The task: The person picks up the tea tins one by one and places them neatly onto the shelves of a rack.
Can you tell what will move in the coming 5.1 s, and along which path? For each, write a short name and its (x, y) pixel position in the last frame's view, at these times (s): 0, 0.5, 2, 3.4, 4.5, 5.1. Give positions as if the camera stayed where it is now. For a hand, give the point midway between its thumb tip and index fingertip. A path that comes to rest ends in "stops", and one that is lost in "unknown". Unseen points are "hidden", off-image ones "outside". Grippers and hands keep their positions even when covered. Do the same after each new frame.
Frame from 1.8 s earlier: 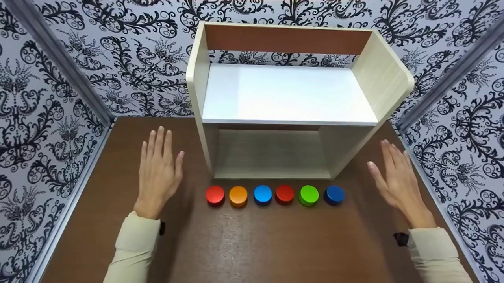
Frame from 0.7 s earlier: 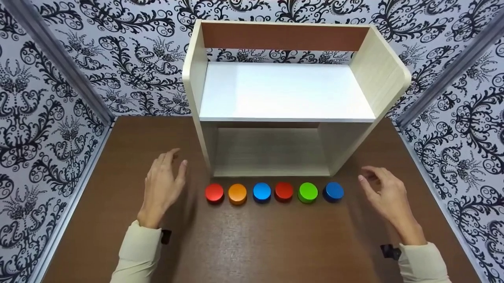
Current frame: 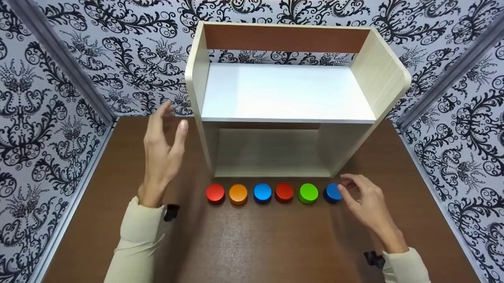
left hand: (178, 113) (188, 80) (195, 71) stops
right hand: (341, 185) (323, 190) (287, 202) (344, 196) (337, 194) (334, 195)

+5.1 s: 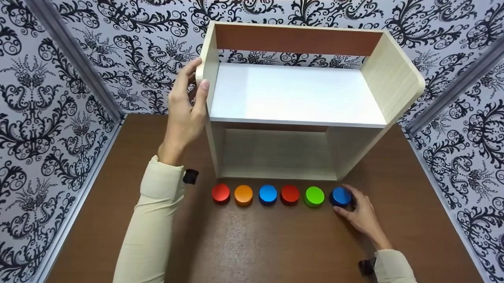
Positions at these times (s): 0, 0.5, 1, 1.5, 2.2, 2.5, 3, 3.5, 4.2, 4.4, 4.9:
dark blue round tea tin: (340, 197) (341, 197) (344, 197) (348, 188) (344, 177) (339, 172) (329, 162) (316, 149) (293, 123) (286, 117) (272, 106)
right hand: (340, 199) (340, 200) (344, 200) (348, 191) (342, 179) (338, 175) (327, 166) (313, 153) (290, 126) (284, 120) (268, 107)

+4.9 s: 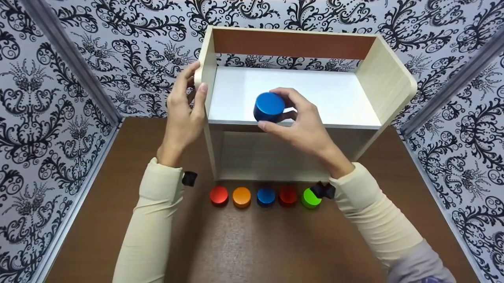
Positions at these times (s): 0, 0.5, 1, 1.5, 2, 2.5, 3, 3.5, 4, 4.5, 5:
dark blue round tea tin: (269, 108) (253, 100) (247, 100) (244, 100) stops
right hand: (266, 109) (251, 102) (244, 102) (241, 103) (239, 102) (240, 100) (241, 100) (247, 102) (263, 108) (279, 119) (295, 136)

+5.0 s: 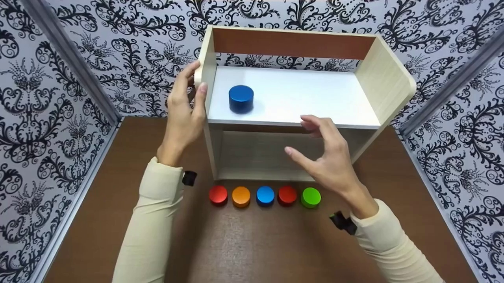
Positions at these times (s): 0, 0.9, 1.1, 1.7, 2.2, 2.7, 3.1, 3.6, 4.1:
right hand: (295, 136) (307, 170) (309, 177) (314, 190) (321, 196) (322, 202) (319, 206) (316, 204) (315, 201)

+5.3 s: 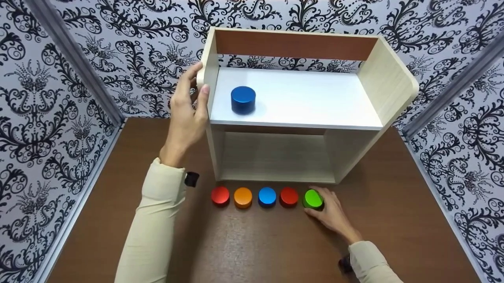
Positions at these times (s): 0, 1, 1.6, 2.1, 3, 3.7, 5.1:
green round tea tin: (313, 199) (316, 182) (314, 168) (311, 150) (305, 112) (297, 102) (291, 102)
right hand: (308, 201) (310, 185) (307, 171) (303, 152) (297, 114) (289, 103) (285, 103)

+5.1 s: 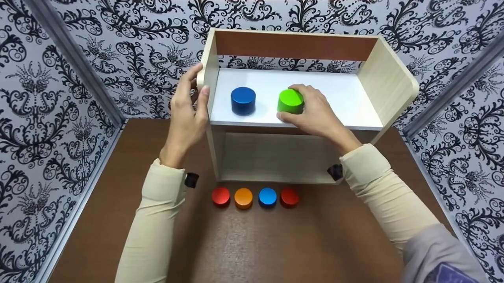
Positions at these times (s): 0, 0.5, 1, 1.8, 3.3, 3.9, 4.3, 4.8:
right hand: (285, 104) (290, 104) (303, 106) (320, 127) (306, 186) (302, 200) (302, 205) (299, 208)

